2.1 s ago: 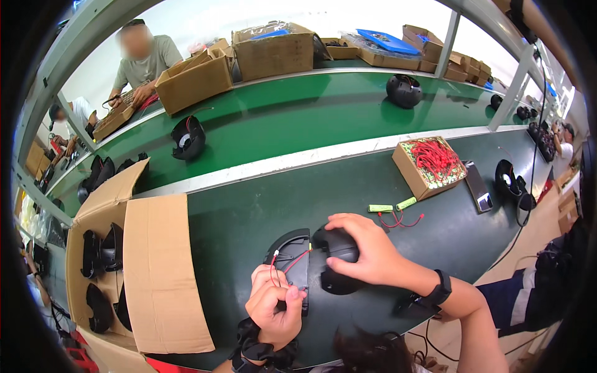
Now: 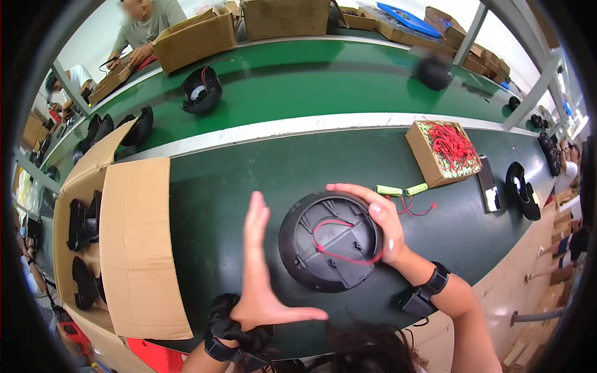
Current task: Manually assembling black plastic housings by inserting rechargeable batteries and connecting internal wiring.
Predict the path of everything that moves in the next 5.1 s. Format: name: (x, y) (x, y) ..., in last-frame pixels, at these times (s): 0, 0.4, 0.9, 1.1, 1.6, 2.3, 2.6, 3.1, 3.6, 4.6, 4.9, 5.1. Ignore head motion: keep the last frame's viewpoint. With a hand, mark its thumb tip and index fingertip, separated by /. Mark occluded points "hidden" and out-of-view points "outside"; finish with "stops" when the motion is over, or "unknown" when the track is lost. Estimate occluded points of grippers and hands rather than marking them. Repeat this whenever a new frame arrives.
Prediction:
left hand: (328, 309)/(269, 208) (343, 297)/(295, 212) (341, 297)/(292, 210) (343, 296)/(292, 210) (343, 296)/(292, 207) (341, 299)/(289, 214) (341, 300)/(293, 214) (341, 299)/(296, 212) unknown
right hand: (372, 205)/(337, 187) (374, 213)/(340, 190) (355, 276)/(329, 258) (350, 260)/(317, 230) (360, 203)/(342, 181) (345, 238)/(339, 218) (343, 224)/(345, 217) (351, 284)/(336, 280) (338, 263)/(314, 216) (413, 182)/(347, 180) (390, 208)/(343, 196) (381, 204)/(340, 192)

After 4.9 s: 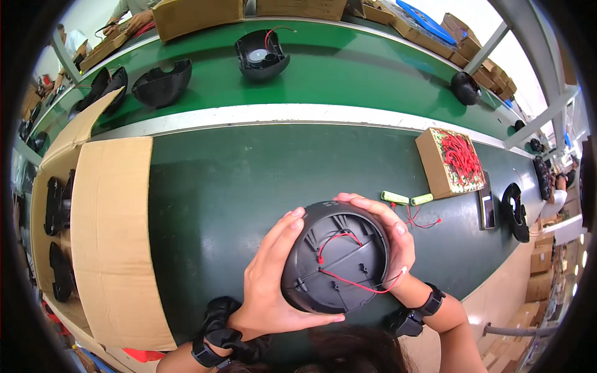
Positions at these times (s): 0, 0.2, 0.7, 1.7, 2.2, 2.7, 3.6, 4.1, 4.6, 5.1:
round black plastic housing with red wires: (336, 257) (337, 258) (355, 252) (373, 250) (357, 254) (349, 257) (346, 273) (315, 259) (327, 216) (390, 73)
left hand: (341, 314)/(301, 217) (352, 314)/(309, 215) (365, 296)/(371, 195) (394, 290)/(404, 206) (374, 303)/(383, 219) (362, 311)/(374, 223) (359, 313)/(352, 241) (336, 316)/(258, 228) (307, 282)/(246, 205) (312, 267)/(306, 244)
right hand: (403, 223)/(349, 201) (392, 216)/(347, 196) (374, 285)/(364, 239) (410, 258)/(404, 232) (390, 289)/(383, 252) (374, 296)/(375, 235) (353, 329)/(354, 266) (350, 316)/(374, 199) (352, 275)/(365, 166) (377, 76)/(423, 78)

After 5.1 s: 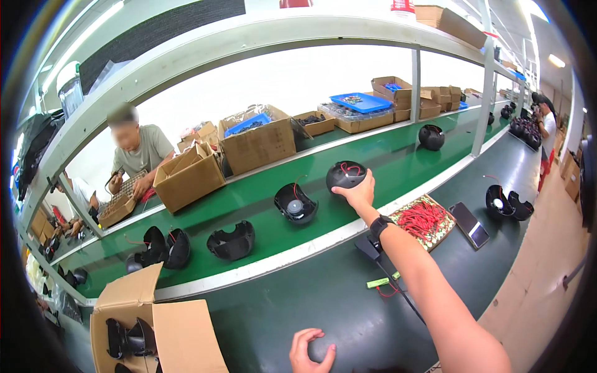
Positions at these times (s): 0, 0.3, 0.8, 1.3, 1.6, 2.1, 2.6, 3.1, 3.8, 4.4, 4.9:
black housing half with speaker and wire: (296, 203) (296, 203) (292, 217) (280, 313) (291, 351) (304, 342) (307, 337) (316, 333) (315, 349) stops
light green battery with red lead: (378, 283) (378, 283) (378, 283) (378, 283) (378, 283) (378, 283) (378, 283) (378, 283) (365, 279) (335, 319) (332, 328)
left hand: (333, 346)/(321, 333) (332, 345)/(320, 333) (336, 342)/(329, 334) (316, 343)/(292, 323) (300, 338)/(285, 310) (321, 356)/(318, 343) (323, 352)/(322, 345) (323, 353)/(327, 349) (303, 355)/(298, 365) (297, 355)/(292, 364) (311, 363)/(303, 372)
right hand: (335, 190)/(371, 167) (353, 184)/(357, 151) (311, 217)/(309, 202) (296, 255)/(315, 257) (313, 301)/(318, 303) (355, 347)/(340, 346) (322, 348)/(323, 341) (319, 344)/(317, 335) (371, 283)/(368, 277) (343, 320)/(329, 313) (338, 329)/(332, 326)

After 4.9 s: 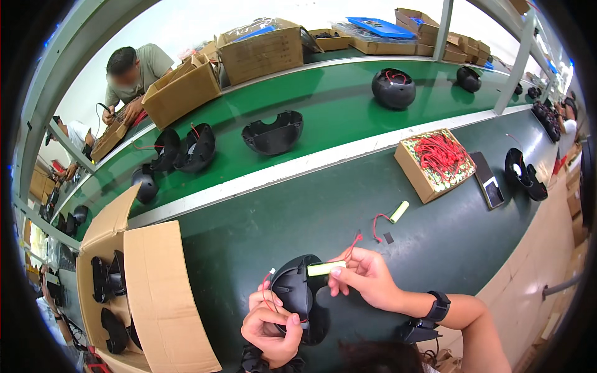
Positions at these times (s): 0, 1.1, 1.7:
left hand: (297, 312)/(287, 323) (318, 315)/(305, 329) (306, 316)/(294, 329)
right hand: (334, 271)/(326, 266) (327, 282)/(325, 279) (329, 278)/(335, 282)

